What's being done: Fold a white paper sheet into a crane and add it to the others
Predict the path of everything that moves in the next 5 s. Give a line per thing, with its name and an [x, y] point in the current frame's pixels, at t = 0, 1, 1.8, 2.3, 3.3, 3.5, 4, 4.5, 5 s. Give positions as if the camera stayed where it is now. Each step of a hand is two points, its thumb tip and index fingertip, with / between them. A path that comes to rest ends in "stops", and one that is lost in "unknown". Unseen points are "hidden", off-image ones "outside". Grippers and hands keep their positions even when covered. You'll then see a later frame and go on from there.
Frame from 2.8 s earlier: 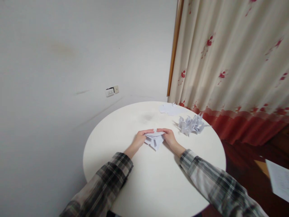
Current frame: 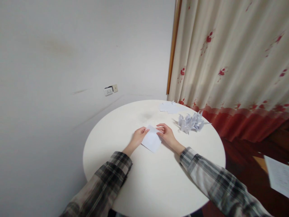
folded white paper sheet: [152, 139] [151, 131] [153, 130] [153, 128] [151, 126] [151, 127] [153, 136] [153, 134] [154, 131]
left hand: [150, 130]/[149, 132] [144, 127]/[144, 128] [144, 127]/[144, 129] [146, 126]/[144, 129] [152, 131]/[151, 129] [151, 131]/[150, 128] [153, 135]/[153, 132] [153, 135]/[152, 131] [153, 132]/[152, 130]
right hand: [157, 134]/[157, 127] [158, 129]/[159, 131] [163, 127]/[162, 130] [163, 126]/[164, 128] [159, 130]/[160, 131] [157, 131]/[158, 131] [156, 134]/[155, 131] [156, 133]/[155, 132] [158, 130]/[157, 128]

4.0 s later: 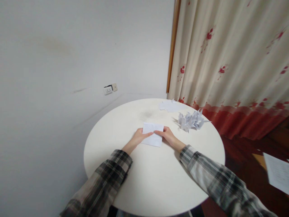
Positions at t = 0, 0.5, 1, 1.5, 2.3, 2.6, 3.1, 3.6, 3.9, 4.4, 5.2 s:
folded white paper sheet: [153, 134] [153, 133] [154, 130] [157, 127] [158, 127] [159, 126] [158, 126] [152, 135] stops
right hand: [156, 132]/[154, 129] [156, 131]/[155, 130] [158, 128]/[157, 126] [160, 126]/[160, 123] [161, 125]/[161, 123] [162, 125]/[162, 122] [162, 125]/[162, 123] [155, 133]/[154, 131] [155, 135]/[155, 134] [158, 133]/[158, 134] [159, 130]/[158, 130]

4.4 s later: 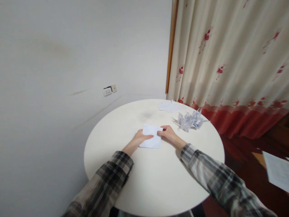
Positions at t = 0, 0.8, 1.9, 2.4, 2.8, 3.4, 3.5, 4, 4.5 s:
folded white paper sheet: [151, 137] [152, 135] [154, 131] [158, 128] [158, 127] [154, 127] [153, 127] [155, 125] [157, 130]
left hand: [154, 136]/[153, 132] [154, 135]/[153, 130] [152, 132]/[152, 129] [150, 132]/[150, 130] [150, 131]/[150, 130] [141, 128]/[145, 127] [140, 128]/[144, 126] [147, 126]/[146, 126] [149, 136]/[155, 136]
right hand: [158, 133]/[158, 134] [159, 130]/[158, 131] [159, 129]/[159, 127] [163, 126]/[162, 123] [163, 125]/[163, 123] [164, 127]/[163, 127] [164, 127]/[163, 127] [164, 124]/[163, 124] [164, 125]/[164, 124]

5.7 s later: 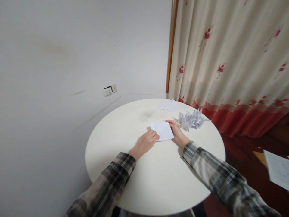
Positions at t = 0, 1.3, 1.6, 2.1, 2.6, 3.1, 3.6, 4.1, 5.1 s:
folded white paper sheet: [162, 131] [160, 135] [159, 135] [158, 135] [154, 136] [155, 136] [155, 134] stops
left hand: [156, 139]/[157, 141] [160, 150]/[161, 137] [158, 138]/[159, 138] [153, 132]/[155, 131] [151, 129]/[153, 128] [148, 130]/[150, 130] [157, 141]/[159, 135] [156, 140]/[158, 131] [156, 140]/[158, 132]
right hand: [166, 125]/[166, 122] [163, 130]/[161, 125] [163, 130]/[161, 126] [163, 124]/[161, 124] [158, 133]/[155, 127] [160, 129]/[157, 128] [161, 133]/[156, 128] [159, 133]/[155, 129] [163, 133]/[158, 127]

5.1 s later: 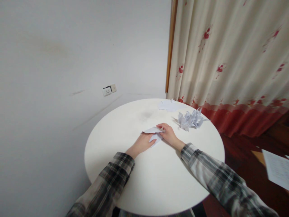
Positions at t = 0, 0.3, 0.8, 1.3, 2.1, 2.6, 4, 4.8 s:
right hand: [162, 133]/[157, 128] [160, 133]/[156, 128] [159, 132]/[157, 131] [160, 133]/[160, 131] [161, 133]/[160, 131] [161, 134]/[160, 132] [155, 137]/[153, 127] [156, 136]/[152, 127]

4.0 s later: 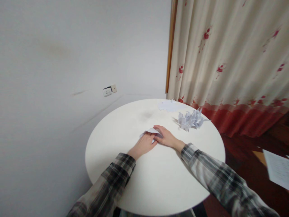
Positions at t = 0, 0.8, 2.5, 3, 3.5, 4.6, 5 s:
folded white paper sheet: [151, 133] [151, 132] [150, 134] [147, 134] [149, 132] [157, 132] [158, 132]
right hand: [155, 138]/[154, 128] [156, 137]/[153, 128] [156, 137]/[151, 130] [153, 142]/[148, 136] [152, 148]/[145, 145] [163, 129]/[165, 124] [164, 129]/[163, 124]

